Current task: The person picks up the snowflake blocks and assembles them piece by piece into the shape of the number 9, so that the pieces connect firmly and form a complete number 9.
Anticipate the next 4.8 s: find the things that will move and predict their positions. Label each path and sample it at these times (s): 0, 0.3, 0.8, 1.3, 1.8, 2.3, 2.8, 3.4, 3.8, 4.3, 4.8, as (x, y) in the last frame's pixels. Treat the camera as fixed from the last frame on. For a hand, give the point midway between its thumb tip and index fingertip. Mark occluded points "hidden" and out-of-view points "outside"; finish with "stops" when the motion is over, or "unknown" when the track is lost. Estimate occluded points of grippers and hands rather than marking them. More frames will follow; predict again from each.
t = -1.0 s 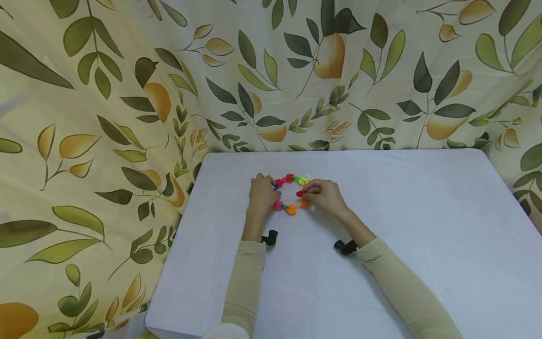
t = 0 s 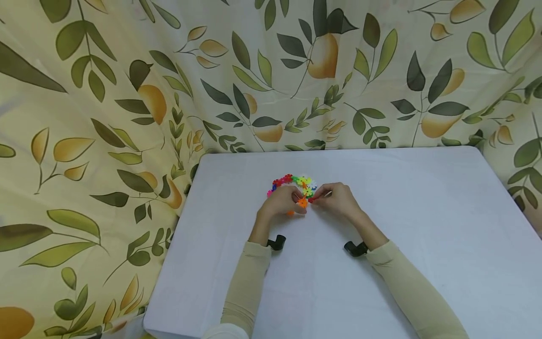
red snowflake block: (312, 200) (312, 199) (309, 190) (307, 187) (308, 187) (304, 187) (304, 185) (302, 180) (305, 183) stops
light green snowflake block: hidden hidden (318, 199) (318, 199) (318, 199) (318, 199) (317, 197) (315, 192) (315, 185) stops
left hand: (313, 204) (313, 201) (312, 193) (311, 192) (312, 190) (308, 190) (307, 186) (314, 183) stops
right hand: (325, 200) (325, 201) (322, 192) (319, 190) (319, 191) (329, 192) (329, 196) (327, 189) (327, 182) stops

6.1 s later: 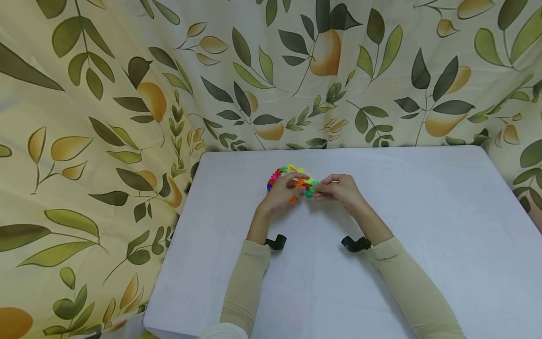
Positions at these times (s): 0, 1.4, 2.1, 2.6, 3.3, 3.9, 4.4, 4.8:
light green snowflake block: (313, 186) (307, 181) (307, 181) (307, 180) (309, 179) (310, 179) (308, 176) (307, 175)
dark green snowflake block: (309, 194) (310, 196) (314, 184) (313, 184) (313, 183) (314, 182) (315, 177) (314, 176)
right hand: (326, 186) (320, 195) (325, 186) (324, 185) (325, 184) (324, 184) (324, 181) (308, 196)

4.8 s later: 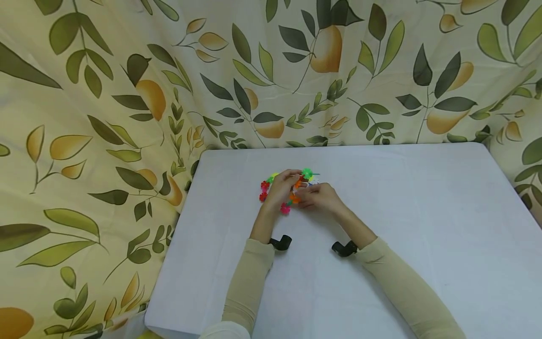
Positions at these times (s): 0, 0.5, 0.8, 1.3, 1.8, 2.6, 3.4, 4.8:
multicolored snowflake block ring assembly: (280, 193) (280, 193) (282, 196) (288, 204) (292, 206) (298, 204) (299, 205) (301, 207)
left hand: (311, 174) (312, 175) (304, 172) (300, 179) (302, 189) (307, 185) stops
right hand: (308, 194) (309, 187) (311, 187) (313, 192) (317, 191) (320, 187) stops

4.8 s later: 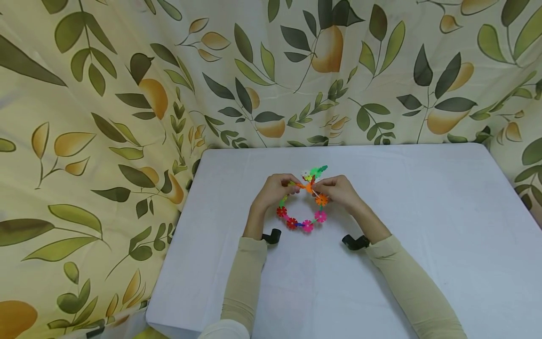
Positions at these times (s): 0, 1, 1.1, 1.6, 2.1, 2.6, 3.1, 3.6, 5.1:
multicolored snowflake block ring assembly: (302, 206) (300, 204) (300, 204) (297, 209) (294, 213) stops
red snowflake block: (313, 180) (311, 180) (311, 180) (307, 183) (300, 186) stops
light green snowflake block: (316, 172) (314, 173) (314, 173) (309, 176) (303, 180) stops
dark green snowflake block: (323, 169) (322, 169) (322, 169) (315, 172) (307, 173) (304, 173) (302, 173) (304, 173) (307, 176)
left hand: (309, 187) (309, 184) (309, 184) (314, 180) (313, 176) stops
right hand: (323, 187) (321, 188) (321, 188) (318, 191) (314, 194) (332, 178) (326, 179) (328, 179) (324, 167)

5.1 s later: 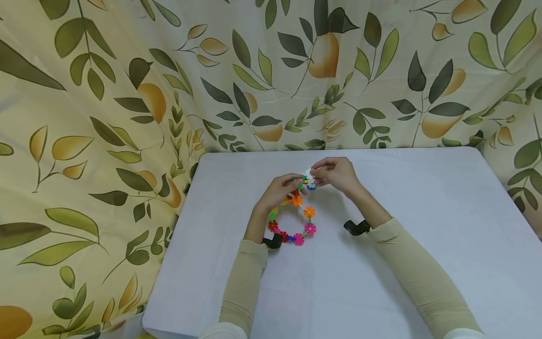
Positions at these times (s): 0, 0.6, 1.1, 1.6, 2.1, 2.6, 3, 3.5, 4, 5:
red snowflake block: (297, 193) (297, 196) (298, 197) (296, 197) (295, 196) (294, 197) (294, 197) (294, 197) (295, 199) (288, 200)
light green snowflake block: (301, 187) (299, 191) (300, 192) (296, 191) (294, 190) (293, 189) (293, 189) (293, 190) (294, 191) (287, 193)
dark green snowflake block: (304, 180) hidden hidden hidden hidden (296, 184) (296, 185) (296, 184) (298, 185) (290, 187)
white snowflake block: (308, 173) (307, 177) (306, 179) (304, 178) (303, 177) (301, 177) (302, 177) (301, 176) (303, 178) (294, 178)
white snowflake block: hidden hidden hidden hidden (313, 182) (313, 174) (311, 174) (310, 175) (311, 176) (300, 178)
left hand: (313, 179) (313, 183) (313, 183) (309, 183) (310, 178) (309, 178) (309, 179) (309, 178) (311, 179) (301, 176)
right hand: (321, 170) (319, 175) (319, 175) (323, 179) (323, 183) (324, 174) (324, 174) (325, 175) (323, 178) (320, 181)

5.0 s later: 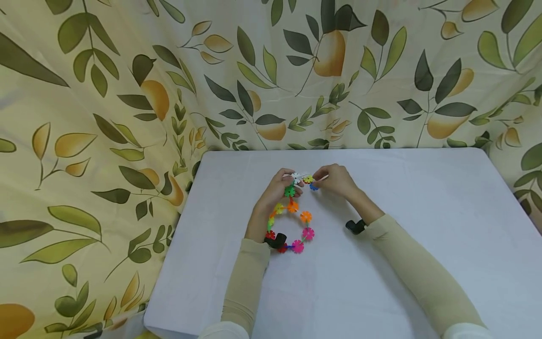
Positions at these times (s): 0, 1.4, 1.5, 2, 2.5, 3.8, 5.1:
red snowflake block: (291, 200) (289, 200) (289, 200) (289, 200) (289, 200) (285, 203) (281, 205)
light green snowflake block: (290, 192) (287, 192) (287, 192) (287, 192) (288, 193) (283, 195) (278, 198)
white snowflake block: (297, 178) (290, 174) (290, 175) (289, 175) (289, 175) (285, 177) hidden
blue snowflake block: (314, 186) (308, 172) (308, 173) (308, 172) (306, 172) (302, 176) (294, 177)
right hand: (323, 180) (321, 169) stops

